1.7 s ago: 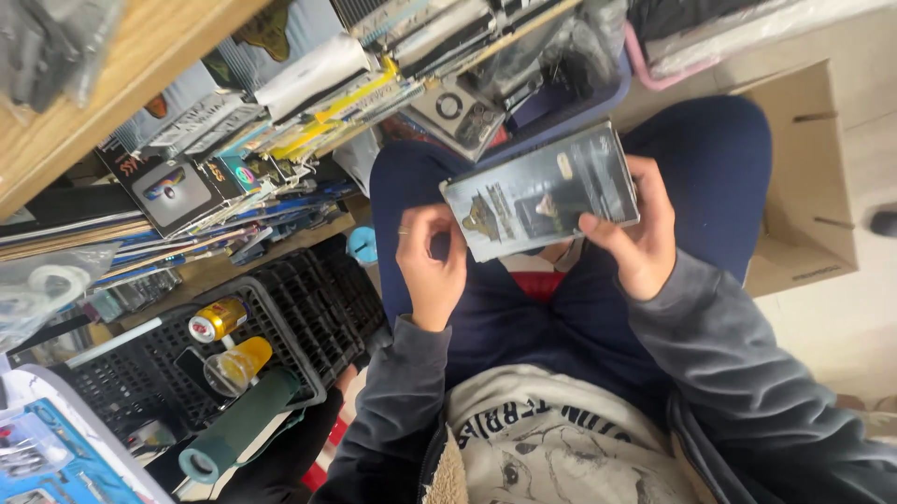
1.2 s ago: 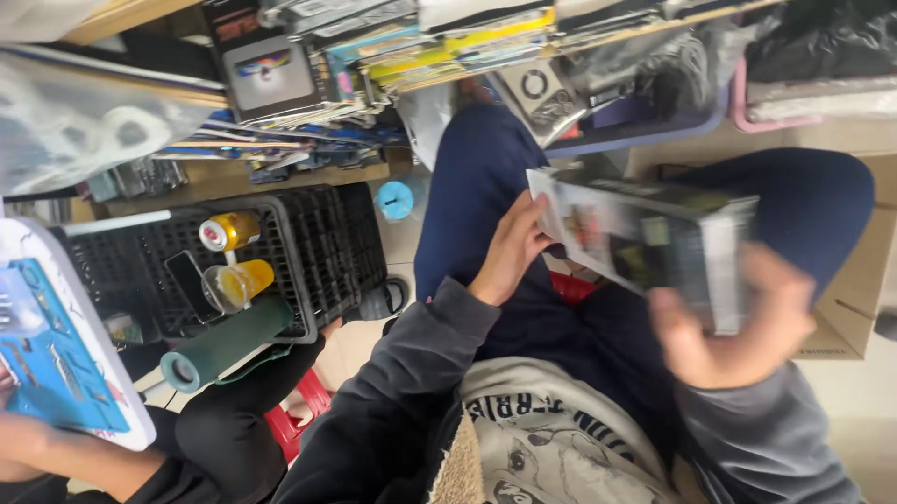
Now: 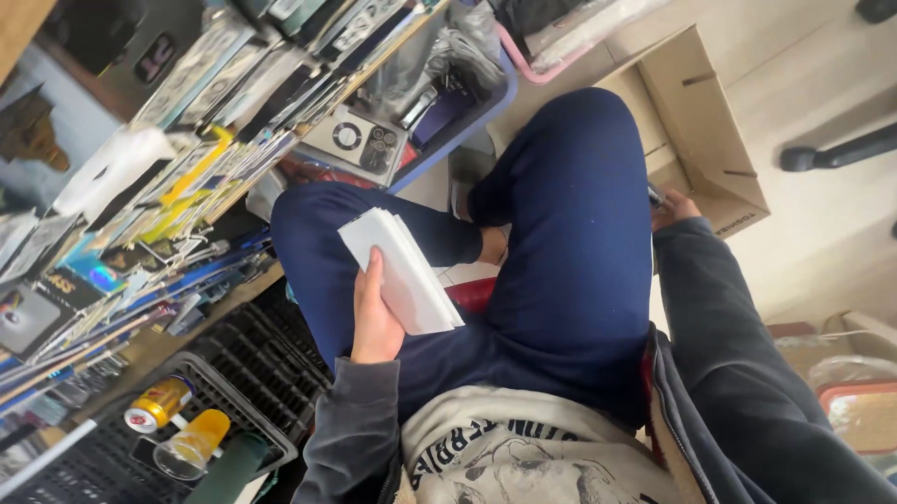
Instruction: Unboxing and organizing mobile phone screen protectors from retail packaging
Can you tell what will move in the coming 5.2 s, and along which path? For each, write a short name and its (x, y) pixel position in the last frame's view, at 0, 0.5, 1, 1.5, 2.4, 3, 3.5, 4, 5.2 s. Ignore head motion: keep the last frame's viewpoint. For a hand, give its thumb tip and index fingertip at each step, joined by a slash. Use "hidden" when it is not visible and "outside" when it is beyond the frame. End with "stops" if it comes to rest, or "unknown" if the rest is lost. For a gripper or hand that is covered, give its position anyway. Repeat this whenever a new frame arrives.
screen protector retail box: (656, 199) (681, 163) (722, 155) stops
stack of white sleeves: (402, 272) (410, 272) (417, 278) (418, 318) (457, 281) (476, 293) (465, 276) (464, 295) (458, 297)
black screen protector with gold logo: hidden hidden hidden hidden hidden (524, 207) (576, 158) (514, 166) (511, 151)
left hand: (374, 244)/(389, 246) (381, 249)/(398, 235) (391, 254)/(417, 250) (414, 306)/(410, 274) (434, 302)/(433, 257) (475, 336)/(469, 296) (453, 287)/(451, 238) (443, 305)/(451, 232) (433, 303)/(447, 234)
right hand: (660, 186)/(652, 186) (717, 198)/(695, 191) (711, 147)/(717, 164) (527, 187)/(521, 160) (499, 215)/(500, 197) (511, 201)/(519, 195) (600, 162)/(576, 116) (526, 147)/(519, 127) (528, 144)/(514, 104)

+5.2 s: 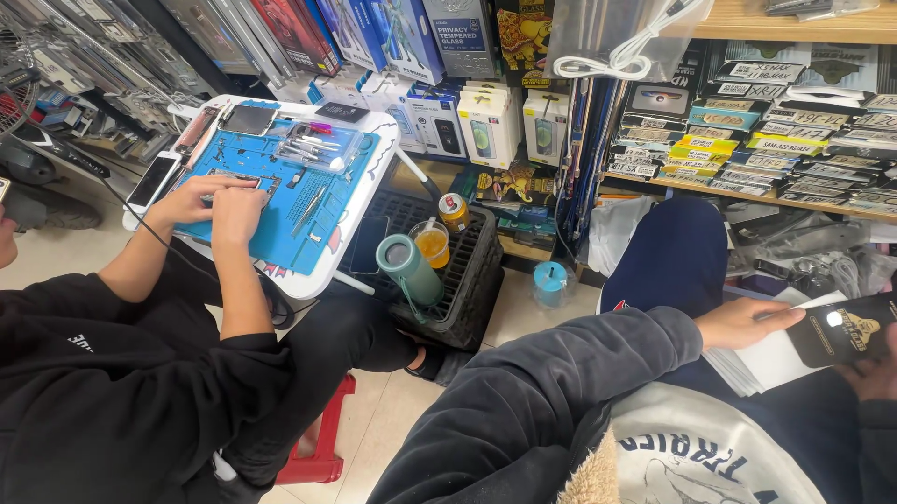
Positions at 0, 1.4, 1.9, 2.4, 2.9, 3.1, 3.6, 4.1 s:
black screen protector with gold logo: (849, 329) (844, 319) (838, 316) (837, 310) (836, 297) (849, 325) (841, 328) (842, 331)
left hand: (799, 309)/(797, 308) (791, 303)/(790, 302) (788, 302)/(787, 301) (784, 297)/(780, 300) (780, 293)/(776, 295) (793, 308)/(789, 311) (787, 314)/(787, 318) (789, 316)/(788, 317)
right hand: (883, 329)/(883, 307) (863, 324)/(857, 303) (860, 327)/(874, 298) (859, 325)/(884, 300) (846, 329)/(832, 309) (889, 325)/outside (873, 324)/outside (877, 325)/outside

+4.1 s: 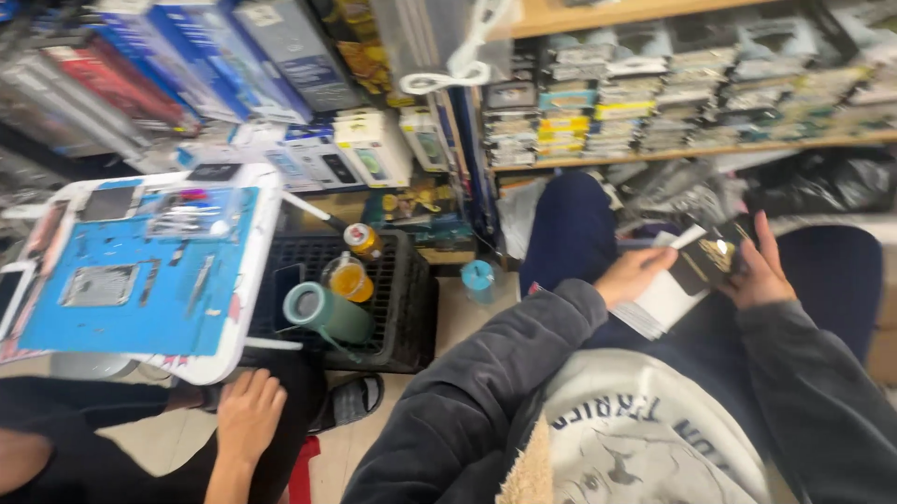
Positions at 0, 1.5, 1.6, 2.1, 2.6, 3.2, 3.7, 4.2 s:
black screen protector with gold logo: (715, 253) (710, 242) (712, 249) (708, 238) (698, 221) (710, 237) (718, 247) hidden
left hand: (671, 253)/(675, 253) (671, 241)/(670, 246) (673, 243)/(671, 248) (668, 238)/(665, 242) (657, 232)/(655, 232) (668, 243)/(674, 245) (675, 251)/(681, 250) (685, 252)/(691, 252)
right hand: (736, 241)/(750, 213) (727, 241)/(733, 216) (739, 240)/(760, 215) (737, 240)/(751, 215) (711, 255)/(697, 241) (694, 264)/(682, 243) (752, 247)/(764, 218) unknown

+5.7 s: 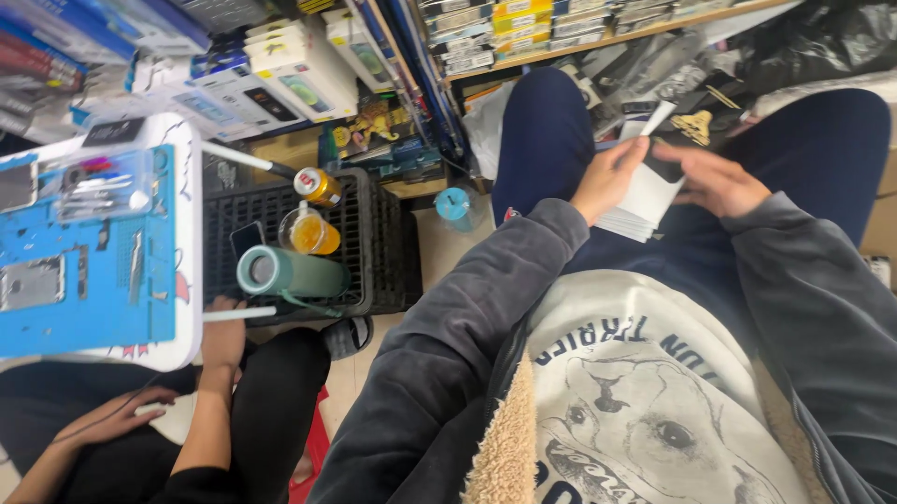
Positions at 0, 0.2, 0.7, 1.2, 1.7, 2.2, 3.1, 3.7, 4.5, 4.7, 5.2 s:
black screen protector with gold logo: (695, 125) (693, 124) (691, 125) (688, 126) (681, 120) (689, 130) (684, 130) (679, 112) (700, 128) (695, 128) (695, 135)
left hand: (643, 142)/(649, 143) (644, 142)/(648, 141) (642, 140)/(648, 138) (640, 139)/(648, 137) (633, 135)/(640, 134) (641, 142)/(645, 141) (639, 144)/(641, 142) (630, 129)/(629, 133) (647, 145)/(650, 143) stops
right hand: (689, 159)/(665, 141) (692, 155)/(673, 132) (680, 166)/(655, 147) (675, 171)/(652, 145) (663, 157)/(644, 130) (670, 160)/(655, 130) (678, 153)/(668, 122) (662, 166)/(645, 153) (711, 124)/(711, 93) (692, 141)/(690, 110) (704, 129)/(724, 91)

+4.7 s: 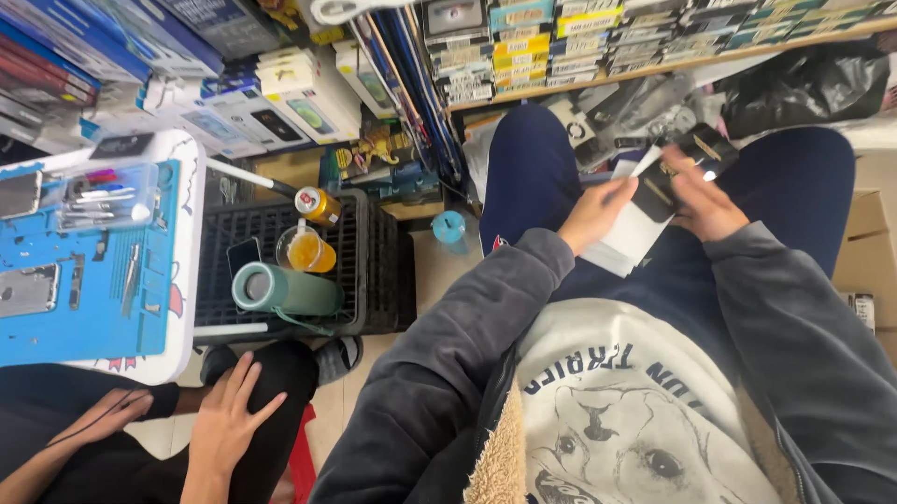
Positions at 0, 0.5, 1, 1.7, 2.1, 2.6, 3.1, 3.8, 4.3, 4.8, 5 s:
right hand: (679, 182)/(677, 153) (690, 171)/(709, 136) (695, 171)/(707, 140) (683, 181)/(687, 146) (674, 183)/(660, 161) (671, 184)/(669, 152) (672, 184)/(671, 155) (688, 174)/(700, 139) (682, 179)/(676, 147) (688, 174)/(690, 140) (674, 185)/(666, 152)

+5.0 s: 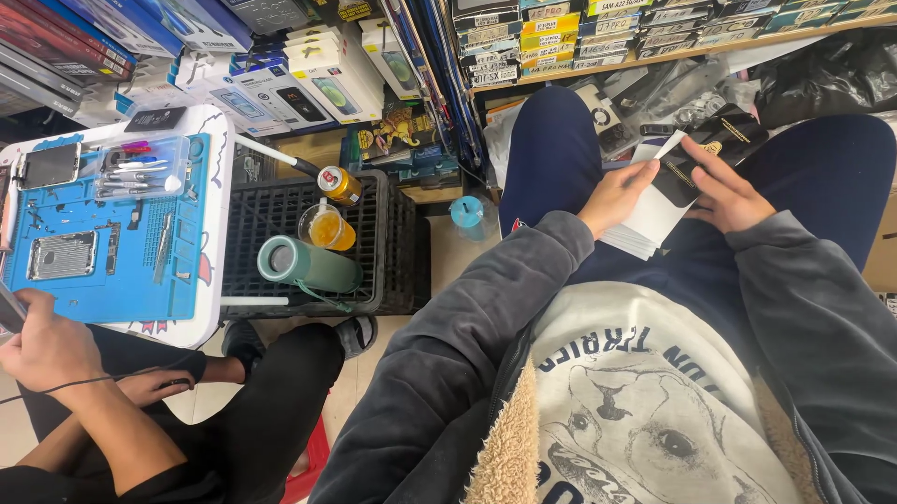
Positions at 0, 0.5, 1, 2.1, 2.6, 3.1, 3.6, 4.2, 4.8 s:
black screen protector with gold logo: (708, 153) (709, 155) (705, 154) (694, 137) (702, 152) (706, 155) (694, 142) (706, 153) (706, 155)
left hand: (656, 162)/(664, 166) (656, 164)/(666, 167) (656, 165)/(662, 168) (649, 149)/(647, 151) (655, 157)/(658, 159) (659, 161)/(660, 162) (649, 151)/(645, 154) (655, 161)/(659, 161) (659, 159)/(657, 160)
right hand: (697, 169)/(690, 135) (704, 165)/(689, 141) (712, 160)/(704, 135) (696, 164)/(680, 159) (674, 183)/(661, 162) (682, 181)/(675, 153) (675, 183)/(668, 159) (688, 173)/(690, 141) (678, 178)/(678, 144)

